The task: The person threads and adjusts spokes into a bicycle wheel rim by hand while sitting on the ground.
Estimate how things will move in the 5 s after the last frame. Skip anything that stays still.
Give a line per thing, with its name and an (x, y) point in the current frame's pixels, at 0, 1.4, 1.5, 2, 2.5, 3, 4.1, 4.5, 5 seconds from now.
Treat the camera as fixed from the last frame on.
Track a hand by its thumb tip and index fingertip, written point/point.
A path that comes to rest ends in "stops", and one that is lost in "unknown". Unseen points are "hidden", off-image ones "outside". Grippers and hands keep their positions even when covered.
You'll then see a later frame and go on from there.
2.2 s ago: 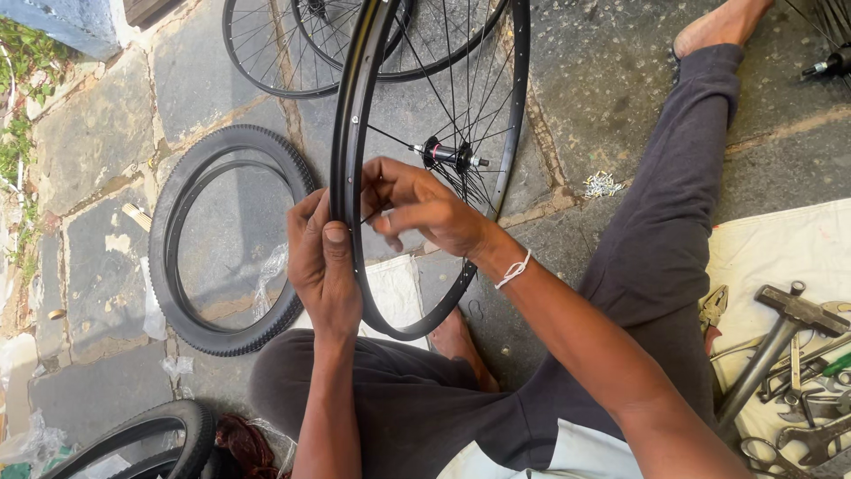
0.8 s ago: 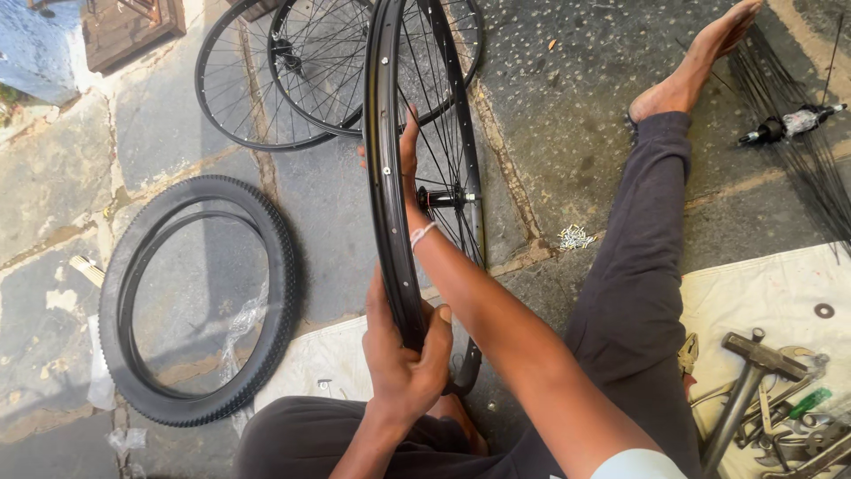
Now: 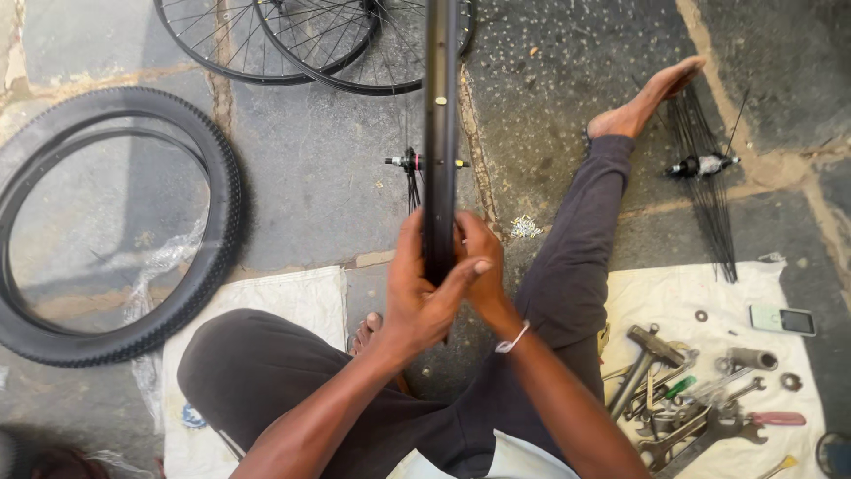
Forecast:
black bicycle wheel with spokes and hub: (436, 162) (439, 134) (444, 134) (399, 135) (398, 155) (403, 169) (395, 169) stops
small silver spoke nipple: hidden hidden hidden hidden hidden (521, 145) (465, 177) hidden hidden
left hand: (484, 263)/(442, 204) (451, 197)/(435, 150) (463, 192)/(449, 151) (424, 213)/(388, 172) (426, 274)/(404, 239) (455, 244)/(427, 202) (412, 193)/(412, 207) (363, 211)/(355, 166) (353, 212)/(348, 169)
right hand: (437, 222)/(447, 184) (433, 157)/(427, 147) (432, 160)/(424, 133) (535, 243)/(544, 236) (532, 240)/(539, 235) (536, 149)/(532, 135) (457, 167)/(452, 157) (396, 193)/(370, 189) (383, 205)/(353, 190)

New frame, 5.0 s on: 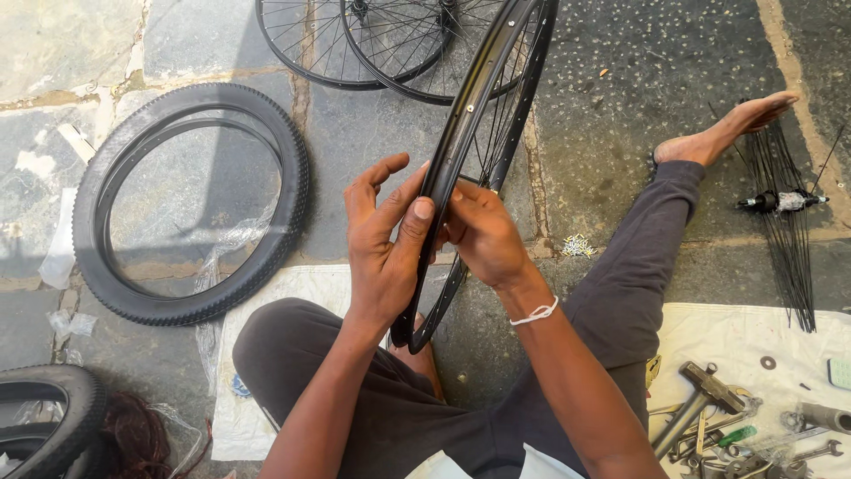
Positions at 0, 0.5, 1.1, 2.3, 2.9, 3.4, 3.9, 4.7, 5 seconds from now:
black bicycle wheel with spokes and hub: (473, 166) (474, 168) (473, 171) (492, 145) (486, 171) (464, 174) (479, 162) stops
left hand: (429, 205)/(427, 167) (429, 208)/(429, 168) (430, 209)/(428, 170) (505, 228)/(477, 201) (539, 212)/(508, 206) (537, 218)/(505, 201) (479, 176)/(463, 141) (438, 197)/(432, 156) (439, 199)/(431, 163)
right hand: (453, 203)/(426, 188) (457, 215)/(433, 195) (457, 210)/(431, 194) (575, 256)/(589, 259) (523, 206)/(523, 162) (501, 199)/(487, 156) (511, 182)/(488, 176) (457, 197)/(432, 187) (450, 205)/(424, 188)

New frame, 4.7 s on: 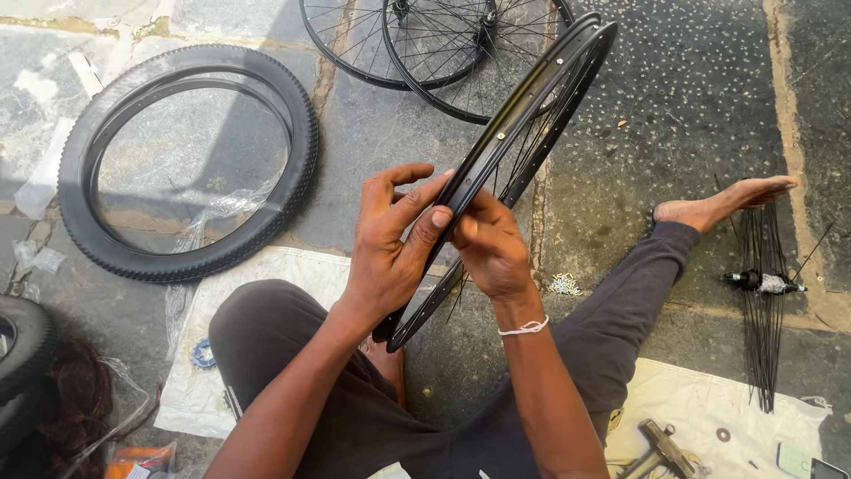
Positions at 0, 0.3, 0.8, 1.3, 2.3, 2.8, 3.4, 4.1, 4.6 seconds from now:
left hand: (446, 214)/(448, 172) (446, 217)/(446, 179) (448, 218)/(454, 180) (460, 212)/(461, 173) (455, 199)/(445, 196) (421, 166)/(423, 173) (436, 244)/(432, 226) (485, 202)/(472, 208) (441, 196)/(440, 182)
right hand: (463, 217)/(440, 202) (454, 223)/(432, 201) (471, 212)/(452, 196) (517, 232)/(522, 223) (461, 71)/(487, 84) (462, 83)/(486, 97) (466, 80)/(489, 99) (475, 78)/(494, 96) (470, 71)/(490, 92)

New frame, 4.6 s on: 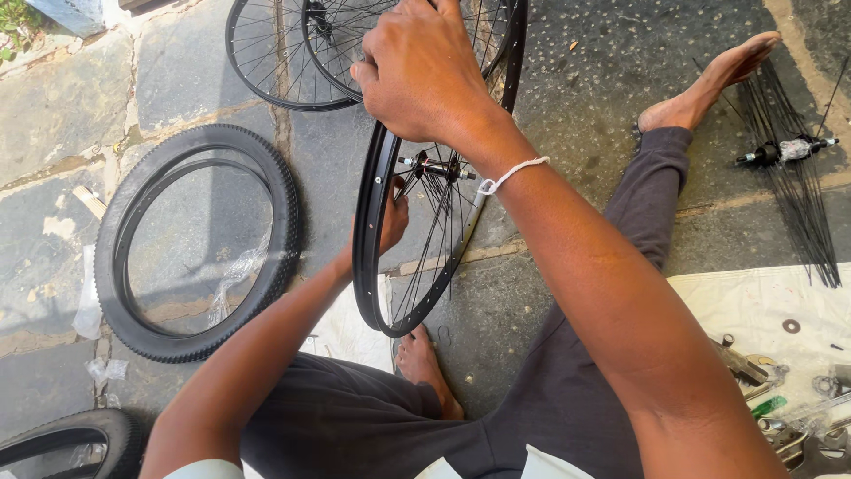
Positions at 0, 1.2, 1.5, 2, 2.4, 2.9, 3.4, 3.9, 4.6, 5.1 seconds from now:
black bicycle wheel with spokes and hub: (436, 162) (429, 164) (432, 166) (435, 163) (439, 163) (441, 184) (439, 160) (443, 149) (442, 136) (434, 133)
left hand: (406, 190)/(401, 176) (407, 181)/(407, 188) (413, 185)/(405, 189) (430, 169)/(425, 172) (398, 206)/(400, 184) (475, 83)/(452, 74) (401, 228)/(406, 208) (449, 237)/(431, 204) (465, 202)/(432, 176) (458, 206)/(428, 192)
right hand: (353, 67)/(385, 78) (351, 76)/(384, 87) (359, 77)/(393, 90) (361, 72)/(395, 84) (371, 69)/(404, 81) (364, 113)/(386, 109) (410, 29)/(428, 56) (466, 229)/(472, 241) (505, 187)/(511, 167) (567, 219)/(572, 216)

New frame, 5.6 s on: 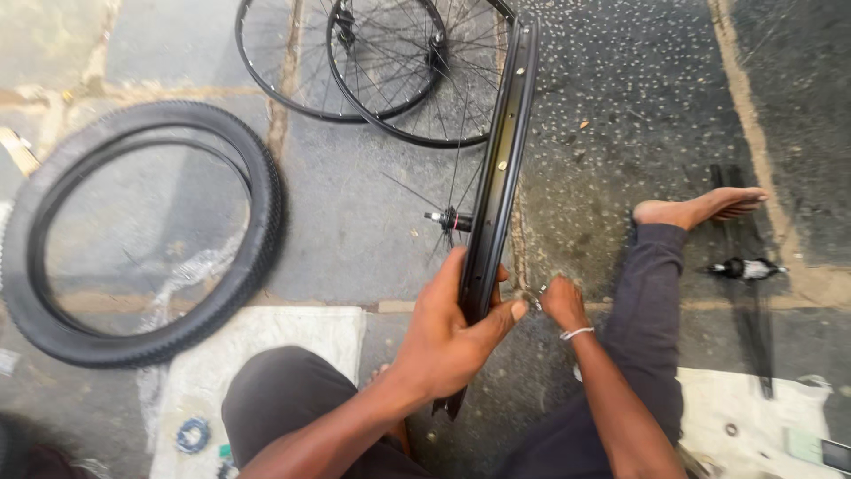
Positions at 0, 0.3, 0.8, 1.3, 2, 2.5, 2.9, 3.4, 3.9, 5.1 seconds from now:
black bicycle wheel with spokes and hub: (481, 217) (487, 234) (470, 248) (470, 244) (481, 238) (472, 231) (466, 229) (465, 230) (468, 212) (467, 257)
small silver spoke nipple: hidden (587, 218) (507, 281) hidden hidden hidden hidden hidden hidden hidden
left hand: (524, 304)/(498, 279) (549, 310)/(515, 281) (550, 297)/(521, 271) (547, 297)/(519, 273) (469, 264)/(465, 223) (445, 246)/(445, 204) (438, 245)/(438, 202) (439, 238)/(433, 195) (466, 294)/(432, 274) (540, 300)/(512, 285)
right hand: (541, 285)/(549, 282) (601, 222)/(588, 217) (527, 282)/(508, 233) (531, 280)/(518, 227) (476, 264)/(457, 232) (464, 239)/(440, 225) (466, 250)/(447, 212) (449, 270)/(434, 206) (548, 270)/(554, 265) (516, 297)/(505, 265)

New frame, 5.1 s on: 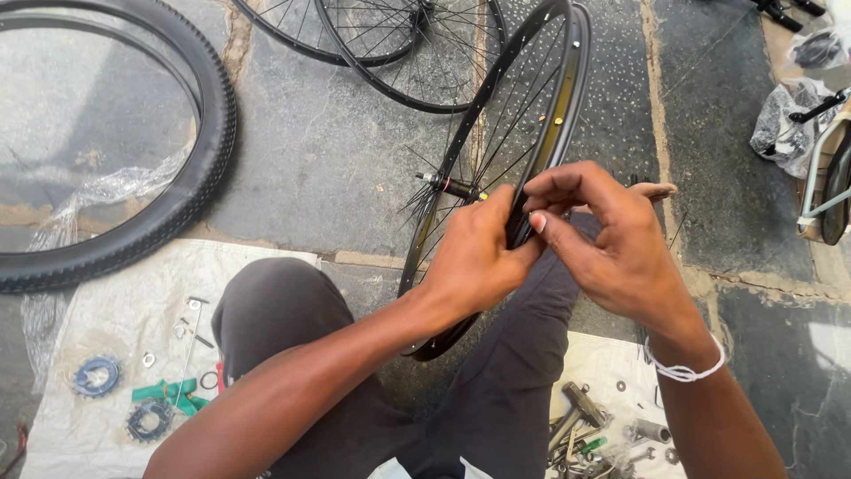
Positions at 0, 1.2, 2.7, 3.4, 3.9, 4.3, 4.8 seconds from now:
black bicycle wheel with spokes and hub: (489, 184) (490, 175) (492, 194) (476, 177) (468, 200) (435, 203) (412, 200)
left hand: (546, 230)/(520, 217) (510, 183)/(501, 137) (563, 149)/(550, 128) (543, 70)/(523, 32) (534, 128)/(488, 78) (526, 187)/(479, 120) (480, 210)/(444, 141)
right hand: (535, 220)/(531, 190) (505, 196)/(483, 180) (533, 222)/(510, 211) (496, 315)/(486, 314) (467, 308)/(467, 304) (417, 239)/(420, 238) (408, 252)/(411, 255)

